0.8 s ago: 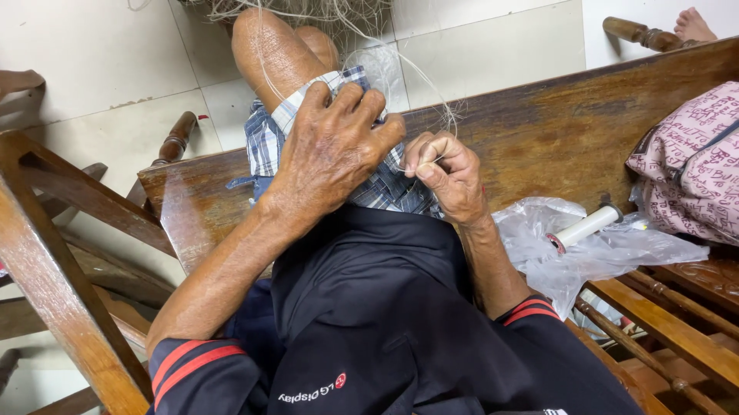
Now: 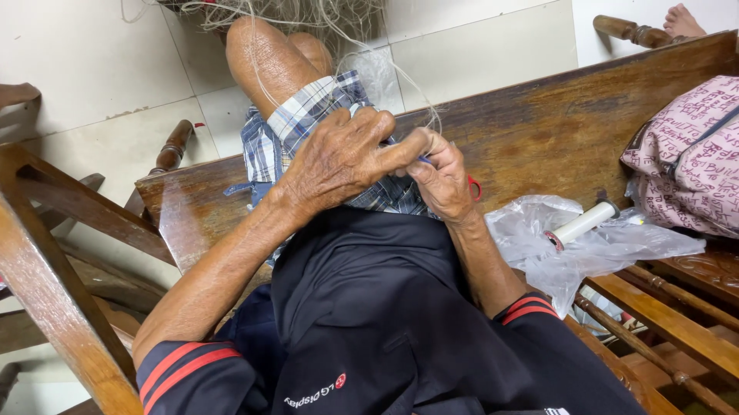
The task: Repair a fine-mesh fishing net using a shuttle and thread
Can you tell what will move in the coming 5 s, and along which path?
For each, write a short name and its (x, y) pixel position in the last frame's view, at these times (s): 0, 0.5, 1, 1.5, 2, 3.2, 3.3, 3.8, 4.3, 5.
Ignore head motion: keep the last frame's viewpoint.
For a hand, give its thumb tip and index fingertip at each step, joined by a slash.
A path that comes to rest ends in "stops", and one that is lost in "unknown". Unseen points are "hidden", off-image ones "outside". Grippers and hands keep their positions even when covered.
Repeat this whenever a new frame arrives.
blue netting shuttle: (424, 159) (434, 192) (425, 259) (406, 271) (440, 306) (452, 298) (454, 298) (461, 314) (467, 314) (476, 305)
fine-mesh fishing net: (433, 116) (408, 122) (418, 125) stops
left hand: (409, 154)/(418, 130) (430, 178)/(439, 180) (422, 258)/(443, 257) (408, 263)/(422, 252) (434, 298)/(452, 291) (450, 297)/(461, 296) (450, 297)/(458, 297) (456, 312)/(451, 316) (461, 315)/(469, 315) (469, 303)/(483, 306)
right hand: (412, 163)/(410, 164) (396, 160)/(397, 162) (400, 172)/(402, 174) (394, 175)/(397, 176) (399, 168)/(401, 170) (402, 163)/(404, 165) stops

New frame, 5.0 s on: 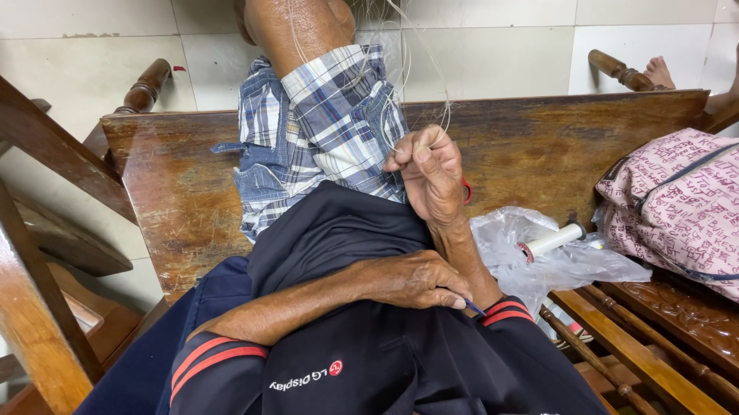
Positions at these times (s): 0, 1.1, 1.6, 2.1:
blue netting shuttle: (471, 304) (424, 224) (393, 157) (283, 213)
fine-mesh fishing net: (447, 114) (462, 116) stops
left hand: (465, 302)/(477, 306) (423, 230)/(436, 220) (380, 163)/(389, 159) (270, 199)/(290, 200)

